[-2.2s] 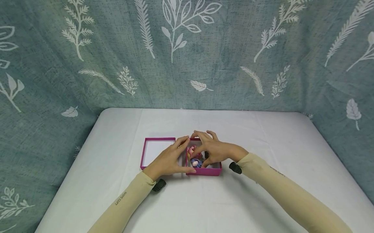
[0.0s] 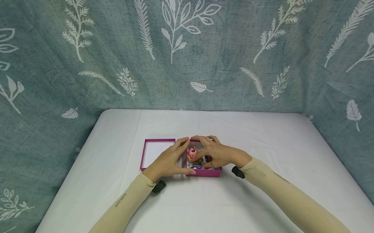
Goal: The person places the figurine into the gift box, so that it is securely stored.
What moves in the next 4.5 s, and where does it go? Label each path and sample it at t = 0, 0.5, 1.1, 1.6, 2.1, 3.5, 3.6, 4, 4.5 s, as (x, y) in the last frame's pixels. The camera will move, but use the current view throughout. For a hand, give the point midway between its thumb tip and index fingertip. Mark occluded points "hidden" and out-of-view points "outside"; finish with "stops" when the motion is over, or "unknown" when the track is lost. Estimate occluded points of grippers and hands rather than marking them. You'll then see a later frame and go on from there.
yellow-green figurine with gray head: hidden hidden (260, 175) (260, 175) (260, 175) (258, 175) (259, 175) (258, 174) (252, 172)
right hand: (201, 164) (214, 154) (236, 162) (239, 169) (247, 171) (257, 174) (257, 174) (256, 173) (251, 171)

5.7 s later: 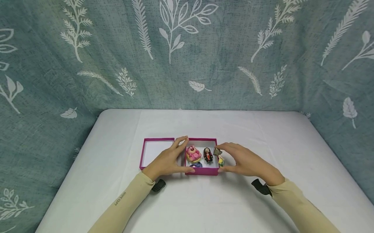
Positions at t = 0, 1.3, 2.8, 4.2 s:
yellow-green figurine with gray head: (219, 157) (210, 156) (206, 160) (205, 163)
right hand: (219, 158) (211, 155) (210, 160) (210, 162)

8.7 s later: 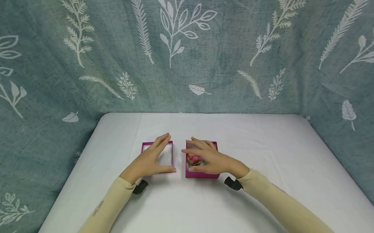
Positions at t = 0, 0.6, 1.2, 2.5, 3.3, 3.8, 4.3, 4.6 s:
magenta gift box lid: (157, 157) (157, 157) (157, 157) (156, 158) (158, 152) (162, 148) (174, 143) (184, 141)
left hand: (178, 150) (153, 156) (152, 160) (152, 158) (153, 152) (156, 149) (167, 144) (176, 142)
right hand: (190, 160) (174, 167) (175, 164) (177, 164) (179, 159) (183, 156) (193, 152) (203, 149)

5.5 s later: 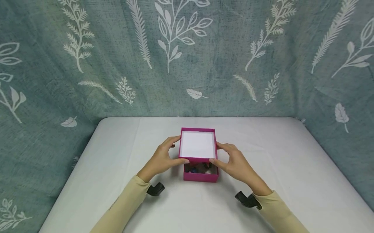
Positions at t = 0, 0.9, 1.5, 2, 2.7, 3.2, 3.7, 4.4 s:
magenta gift box lid: (198, 145) (199, 136) (199, 140) (198, 141) (201, 144) (202, 146) (201, 153) (202, 157)
left hand: (190, 147) (189, 143) (187, 146) (185, 147) (191, 148) (194, 150) (192, 157) (194, 161)
right hand: (216, 150) (216, 143) (221, 144) (220, 148) (220, 148) (219, 152) (217, 159) (217, 162)

